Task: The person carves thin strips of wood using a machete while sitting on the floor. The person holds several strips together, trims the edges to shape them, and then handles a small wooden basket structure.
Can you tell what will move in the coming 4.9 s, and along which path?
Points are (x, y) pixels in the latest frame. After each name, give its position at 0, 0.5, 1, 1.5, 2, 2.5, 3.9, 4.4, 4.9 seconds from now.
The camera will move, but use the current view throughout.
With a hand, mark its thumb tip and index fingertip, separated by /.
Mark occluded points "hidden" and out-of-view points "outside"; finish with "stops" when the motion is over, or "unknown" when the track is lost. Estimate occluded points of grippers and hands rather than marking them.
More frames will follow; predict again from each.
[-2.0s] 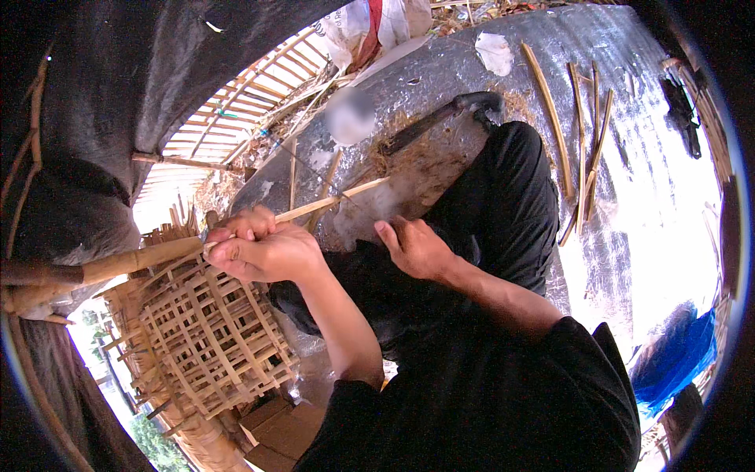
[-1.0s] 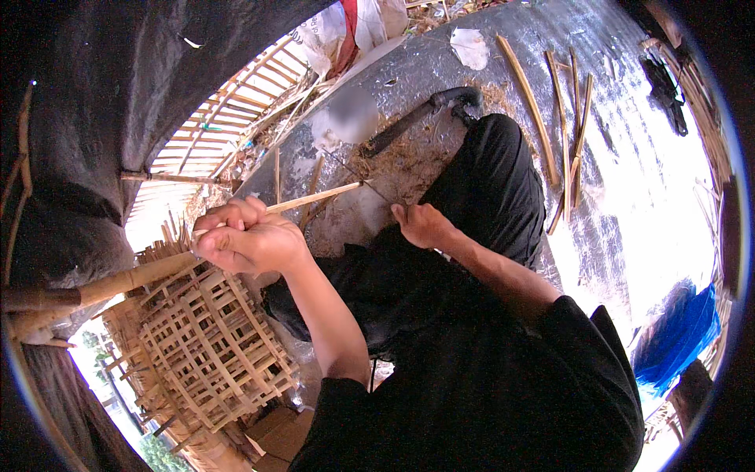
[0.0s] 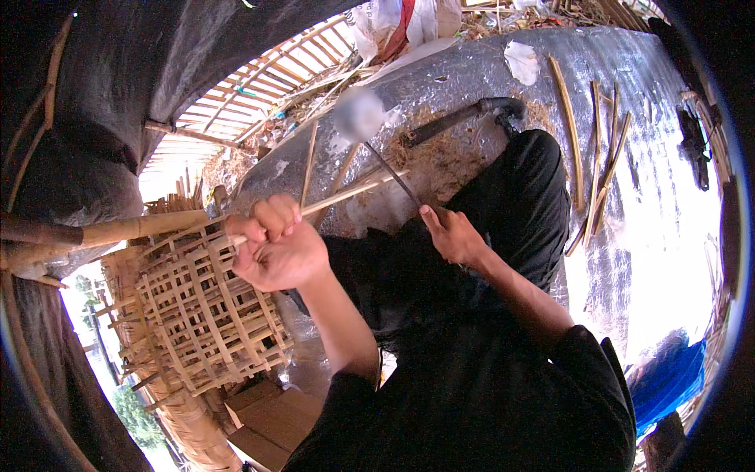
thin pointed bamboo strip: (321, 204) (325, 214) (342, 280) (394, 292) stops
dark straight-bladed machete: (399, 181) (391, 195) (414, 185) (420, 182) (423, 177) (422, 181) (424, 183) (412, 183) (423, 180)
left hand: (234, 249)/(257, 240) (218, 279)/(251, 270) (271, 366)/(284, 338) (371, 394)/(359, 412) (381, 399)/(363, 421) (366, 397)/(356, 411) (383, 406)/(366, 403) (362, 390)/(348, 396) (363, 387)/(353, 400)
right hand: (424, 208)/(435, 226) (409, 220)/(417, 214) (425, 216)/(444, 190) (437, 206)/(447, 187) (438, 200)/(449, 179) (436, 200)/(446, 181) (435, 199)/(446, 180) (435, 198)/(440, 181) (439, 199)/(445, 186)

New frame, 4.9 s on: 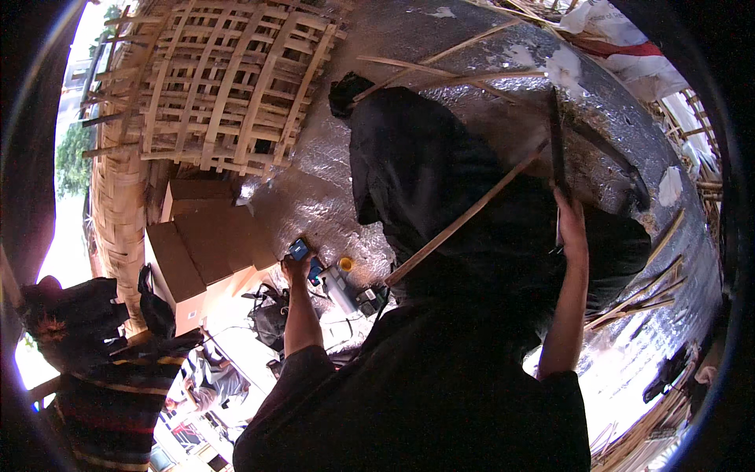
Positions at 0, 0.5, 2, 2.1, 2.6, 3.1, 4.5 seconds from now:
thin pointed bamboo strip: (467, 216) (467, 216) hidden hidden (623, 50) (591, 67) (618, 133)
dark straight-bladed machete: (557, 159) (560, 160) (585, 171) (586, 171) (583, 169) (581, 164) (643, 250)
left hand: (314, 254)/(293, 257) (310, 190)/(282, 183) unknown
right hand: (558, 187)/(561, 181) (557, 188)/(559, 183) (562, 186)/(558, 187) (560, 186)/(557, 187) (558, 185)/(554, 183) (557, 183)/(558, 181) (637, 133)/(633, 118)

